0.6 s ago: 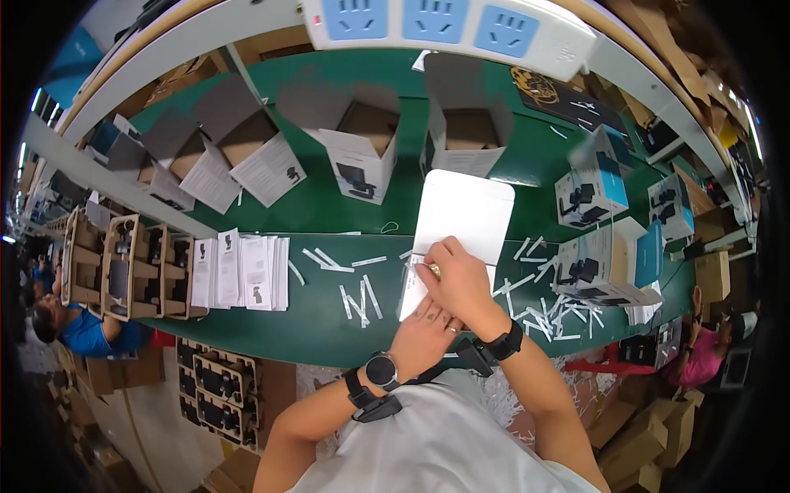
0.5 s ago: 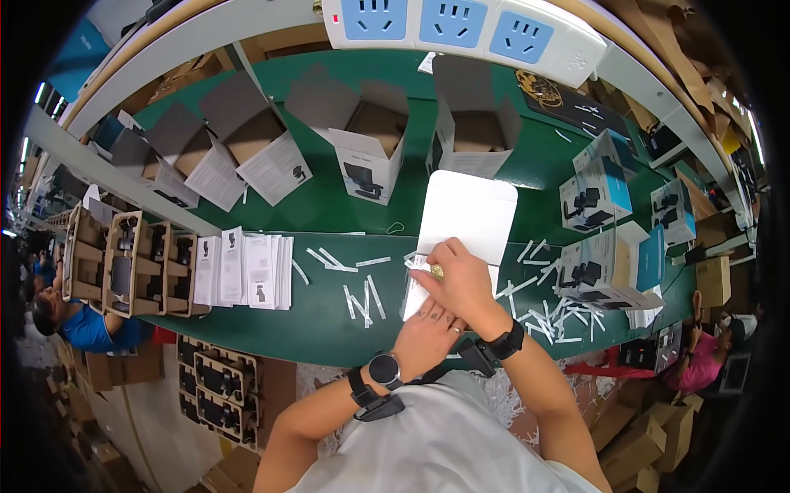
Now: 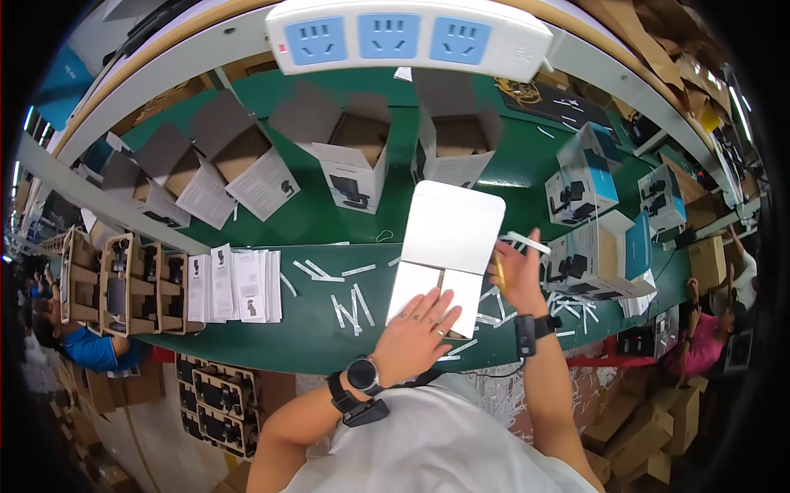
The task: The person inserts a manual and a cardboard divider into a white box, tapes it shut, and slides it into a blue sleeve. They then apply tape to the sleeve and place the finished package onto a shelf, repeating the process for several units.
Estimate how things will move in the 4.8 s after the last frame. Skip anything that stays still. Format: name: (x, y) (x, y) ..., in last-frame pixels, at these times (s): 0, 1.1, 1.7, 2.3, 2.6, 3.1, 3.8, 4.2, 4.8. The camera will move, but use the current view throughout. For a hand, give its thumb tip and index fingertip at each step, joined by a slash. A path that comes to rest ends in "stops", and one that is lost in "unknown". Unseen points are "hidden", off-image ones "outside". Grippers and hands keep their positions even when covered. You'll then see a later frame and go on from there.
white product box with blue lid: (439, 281) (420, 293) (413, 298) (404, 291) (407, 296) (473, 298) (531, 230) (456, 153) (463, 147)
white product box with cardboard insert: (454, 145) (454, 145) (454, 145) (454, 145) (454, 145) (454, 145) (419, 249) (444, 277) (433, 271)
small yellow tool: (500, 269) (431, 318) (475, 347) hidden hidden hidden hidden hidden hidden
left hand: (445, 343)/(459, 308) (423, 342)/(422, 324) (402, 331)/(382, 283) (394, 340)/(408, 309) (393, 337)/(404, 311) (383, 316)/(403, 279) (397, 292)/(407, 281) (399, 319)/(405, 309) (214, 281)/(207, 288)
right hand: (530, 228)/(493, 242) (412, 329)/(417, 316) (451, 343)/(465, 310) (437, 350)/(426, 332) (426, 335)/(422, 292) (465, 342)/(478, 295) (513, 258)/(551, 239) (473, 162)/(498, 142) (447, 313)/(461, 292)

